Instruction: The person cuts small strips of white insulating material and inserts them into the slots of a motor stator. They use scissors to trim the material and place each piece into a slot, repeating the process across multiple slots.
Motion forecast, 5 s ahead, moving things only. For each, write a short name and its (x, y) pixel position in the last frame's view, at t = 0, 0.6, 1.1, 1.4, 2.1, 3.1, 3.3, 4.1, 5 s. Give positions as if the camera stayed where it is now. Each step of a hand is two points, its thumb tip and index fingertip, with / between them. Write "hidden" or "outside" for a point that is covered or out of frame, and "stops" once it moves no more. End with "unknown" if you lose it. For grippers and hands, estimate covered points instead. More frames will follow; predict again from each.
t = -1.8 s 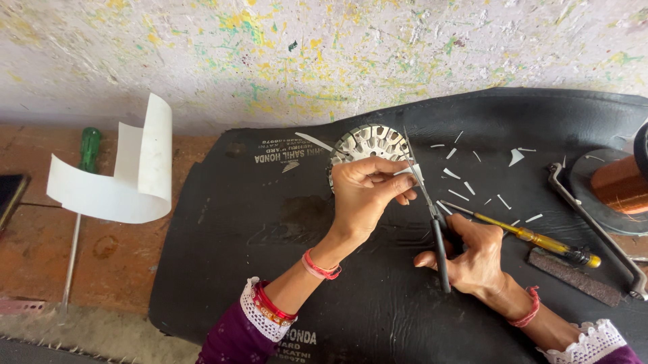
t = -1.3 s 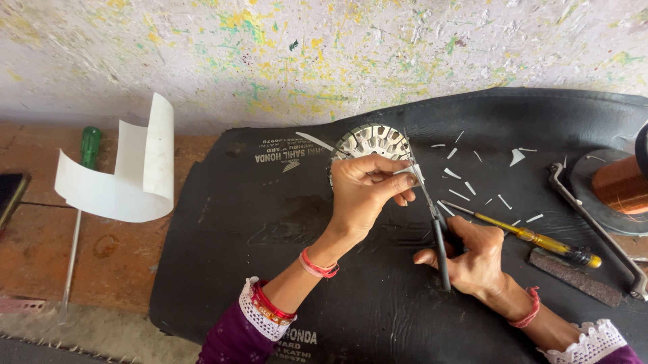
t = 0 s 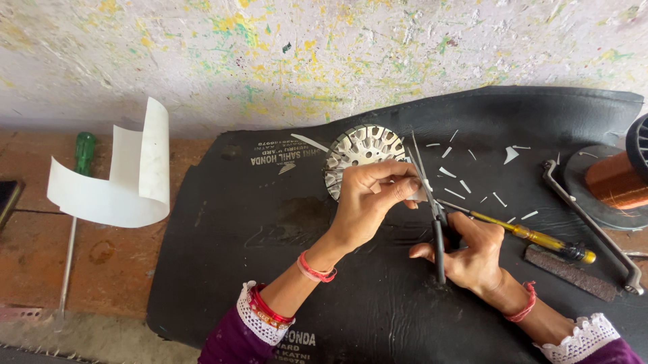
scissors with red and black handles: (434, 209) (437, 214) (435, 209) (473, 153) (467, 151) stops
small white insulation piece: (420, 189) (424, 200) (422, 197) (411, 177) (414, 184) (411, 185) (415, 187) (419, 177) (414, 171)
left hand: (413, 181)/(423, 174) (418, 192)/(428, 188) (419, 189)/(426, 185) (405, 175)/(414, 162) (410, 177)/(410, 170) (401, 177)/(403, 170) (404, 177)/(408, 172) (412, 181)/(415, 175) (410, 182)/(410, 166)
right hand: (410, 254)/(452, 243) (410, 262)/(453, 244) (409, 248)/(444, 238) (462, 196)/(494, 186) (415, 207)/(424, 167) (427, 188)/(420, 169) (428, 187)/(418, 176) (426, 181)/(424, 171) (427, 176)/(423, 166)

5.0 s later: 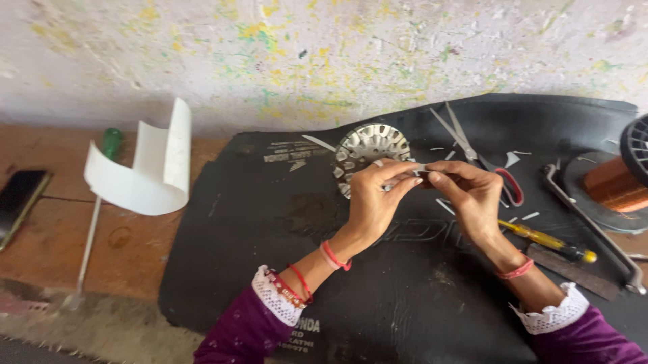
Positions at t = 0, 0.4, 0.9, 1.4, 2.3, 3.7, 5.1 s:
right hand: (433, 176)/(429, 166) (429, 175)/(424, 166) (432, 176)/(424, 171) (435, 176)/(427, 175) (438, 173)/(430, 172) (428, 187)/(426, 174) (431, 186)/(429, 180)

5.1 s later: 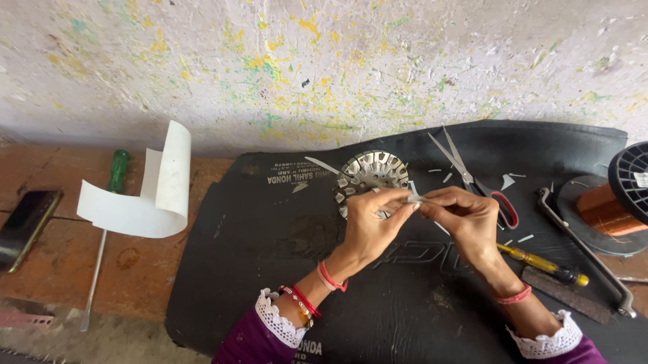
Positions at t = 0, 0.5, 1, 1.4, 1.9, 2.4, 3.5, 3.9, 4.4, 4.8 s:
small white insulation piece: (415, 200) (389, 161) (385, 157) (386, 157) (381, 157) (375, 163) (379, 160) (379, 159) (383, 158) (384, 157)
left hand: (413, 204)/(412, 192) (383, 131)/(381, 139) (385, 145)/(388, 151) (387, 145)/(390, 151) (384, 148)/(392, 151) (384, 146)/(388, 148) (382, 146)/(370, 161) (380, 146)/(372, 161) (379, 155)/(380, 152) (376, 159)/(378, 152)
right hand: (426, 209)/(425, 203) (394, 162)/(397, 162) (390, 161)/(394, 165) (391, 159)/(395, 165) (387, 159)/(392, 163) (379, 166)/(387, 161) (386, 166)/(386, 158) (387, 164)/(386, 157) (386, 162)/(389, 145) (383, 159)/(383, 150)

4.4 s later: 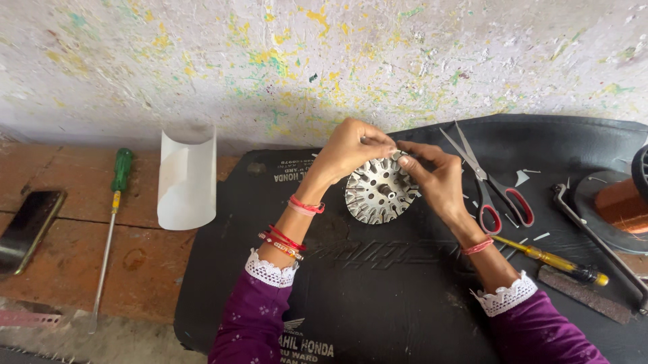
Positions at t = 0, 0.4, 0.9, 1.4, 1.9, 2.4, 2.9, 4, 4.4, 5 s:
round slotted metal motor stator: (381, 187) (381, 187) (384, 189) (385, 190) (389, 188) (389, 187) (388, 189) (389, 188) (389, 186) (396, 185)
left hand: (391, 152)/(392, 148) (388, 156)/(390, 148) (389, 154)/(388, 150) (400, 146)/(388, 151) (396, 166)/(389, 157) (393, 168)/(391, 159) (397, 161)/(393, 158) (381, 163)/(382, 151) (369, 169)/(376, 156) (370, 167)/(376, 161)
right hand: (399, 158)/(402, 141) (396, 156)/(395, 146) (397, 157)/(397, 148) (407, 159)/(402, 146) (405, 160)/(401, 147) (406, 159)/(402, 146) (407, 159)/(401, 148) (417, 195)/(412, 199) (421, 177)/(415, 179) (424, 165)/(416, 161)

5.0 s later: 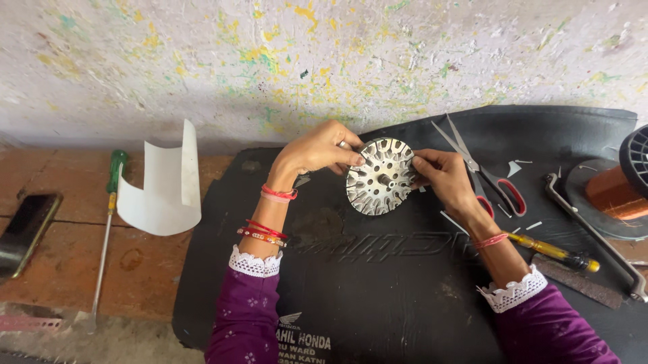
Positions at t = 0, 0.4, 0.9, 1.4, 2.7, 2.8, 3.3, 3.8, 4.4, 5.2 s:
large curled white insulation sheet: (163, 195) (163, 195) (163, 195) (163, 195) (281, 132) (344, 112) (450, 110) (404, 119) (384, 123) (434, 115)
left hand: (360, 162)/(367, 156) (365, 145)/(364, 153) (327, 144)/(324, 148) (325, 162)/(333, 141) (285, 101)/(268, 62) (322, 88)/(297, 33) (324, 78)/(337, 35) (336, 93)/(331, 64) (315, 93)/(307, 63) (406, 112)/(383, 96)
right hand: (415, 159)/(407, 155) (417, 162)/(407, 159) (437, 146)/(428, 143) (473, 141)/(476, 130) (443, 155)/(442, 148) (436, 155)/(431, 150) (441, 190)/(408, 140) (436, 179)/(431, 160) (449, 165)/(438, 154) (508, 139)/(495, 142)

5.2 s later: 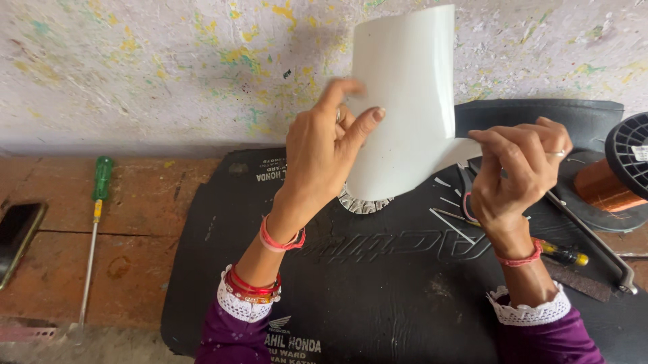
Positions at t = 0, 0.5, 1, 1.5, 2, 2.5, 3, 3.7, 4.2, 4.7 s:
scissors with red and black handles: (468, 187) (468, 187) (468, 187) (468, 187) (468, 187) (459, 163) (458, 163) (439, 183) (409, 191) (408, 189)
large curled white insulation sheet: (405, 111) (453, 88) (413, 172) (387, 174) (381, 188) (367, 179) (362, 178) (349, 161) (369, 181) (374, 181)
left hand: (382, 109)/(361, 94) (339, 86)/(374, 74) (362, 96)/(365, 87) (369, 148)/(372, 115) (380, 145)/(359, 152) (359, 130)/(352, 128) (355, 131)/(347, 127) (332, 111)/(329, 111) (358, 130)/(345, 137) (367, 134)/(360, 131)
right hand: (487, 133)/(475, 136) (486, 138)/(475, 144) (457, 147)/(452, 158) (431, 159)/(438, 175) (426, 166)/(423, 168) (469, 186)/(483, 181) (464, 201)/(490, 185) (474, 214)/(437, 220) (428, 230)/(436, 237) (427, 236)/(419, 241)

